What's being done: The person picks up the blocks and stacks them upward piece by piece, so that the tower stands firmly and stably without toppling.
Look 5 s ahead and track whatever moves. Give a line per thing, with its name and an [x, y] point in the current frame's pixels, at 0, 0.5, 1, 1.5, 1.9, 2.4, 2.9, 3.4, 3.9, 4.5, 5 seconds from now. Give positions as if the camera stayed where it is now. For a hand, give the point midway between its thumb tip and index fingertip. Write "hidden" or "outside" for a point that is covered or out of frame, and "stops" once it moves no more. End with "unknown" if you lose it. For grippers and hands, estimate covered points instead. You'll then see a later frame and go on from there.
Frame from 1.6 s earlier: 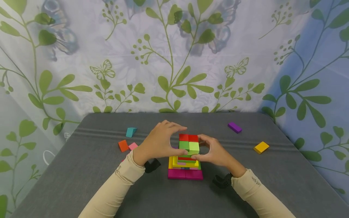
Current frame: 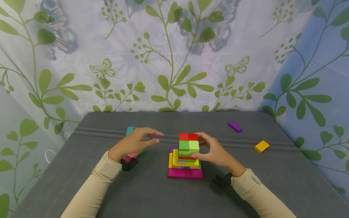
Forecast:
green square block: [141, 151] [140, 149] [144, 152] [151, 147] [170, 132] [184, 134] stops
pink square block: [133, 146] [133, 146] [133, 146] [133, 146] [133, 146] [133, 146] [133, 146] [133, 146] [133, 146] [134, 145] [152, 132]
left hand: [163, 140] [142, 149] [146, 157] [154, 151] [172, 136] [187, 136] [188, 137] [174, 131] [141, 140] [136, 145] [152, 135]

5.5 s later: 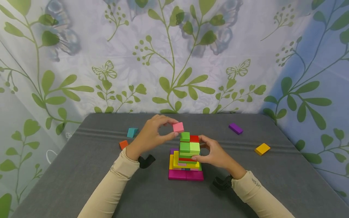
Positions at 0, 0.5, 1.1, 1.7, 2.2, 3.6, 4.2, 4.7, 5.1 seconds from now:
pink square block: [178, 127] [196, 136] stops
pink square block: [133, 155] [133, 155] [133, 155] [133, 155] [133, 155] [145, 155] [171, 142] [184, 146] [185, 146]
left hand: [179, 131] [196, 138] [195, 139] [195, 139] [191, 134] [148, 157] [174, 143] [186, 148] [187, 148]

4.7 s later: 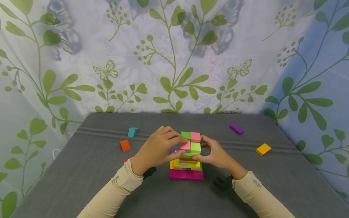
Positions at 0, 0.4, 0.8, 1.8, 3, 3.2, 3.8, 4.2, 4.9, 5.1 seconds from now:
crimson square block: [125, 161] [125, 161] [125, 161] [125, 161] [154, 149] [166, 144] [195, 144] stops
left hand: [187, 148] [188, 148] [188, 145] [167, 143] [156, 152] [169, 147] [196, 145] [197, 146] [186, 140] [186, 141]

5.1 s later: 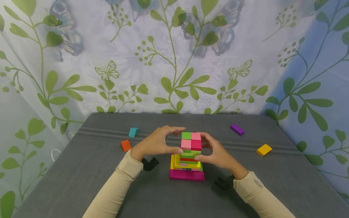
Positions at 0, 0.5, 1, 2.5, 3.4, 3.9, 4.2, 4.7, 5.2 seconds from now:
purple rectangular block: [237, 130] [237, 130] [237, 130] [237, 129] [218, 118] [200, 127] [193, 131] stops
left hand: [186, 141] [186, 142] [186, 148] [188, 151] stops
right hand: [197, 146] [198, 142] [218, 129] [246, 133] [227, 121] [209, 129] [202, 134] [201, 135] [214, 129]

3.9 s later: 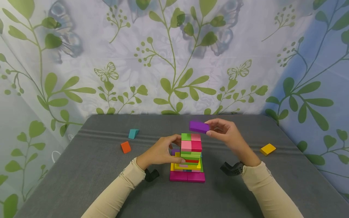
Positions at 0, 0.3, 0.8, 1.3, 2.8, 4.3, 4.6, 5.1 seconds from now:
purple rectangular block: [200, 127] [193, 132] stops
yellow rectangular block: [268, 149] [268, 149] [268, 149] [268, 149] [247, 149] [195, 146] [193, 144] [192, 142]
left hand: [188, 151] [188, 151] [188, 150] [188, 151] [188, 152] [188, 141] stops
right hand: [208, 129] [202, 135] [201, 136] [214, 130] [256, 151] [205, 147] [202, 146] [202, 145]

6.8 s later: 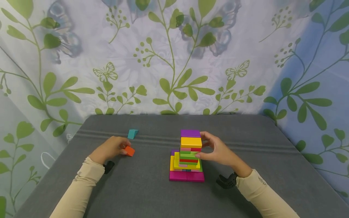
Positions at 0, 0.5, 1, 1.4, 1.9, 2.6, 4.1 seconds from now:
orange triangular block: [129, 151] [160, 132] [187, 127] [193, 130] stops
teal triangular block: [133, 134] [133, 134] [133, 134] [133, 134] [133, 134] [133, 134] [158, 130]
left hand: [131, 150] [161, 130] [190, 126] [196, 130] [196, 130] [151, 122] [155, 133]

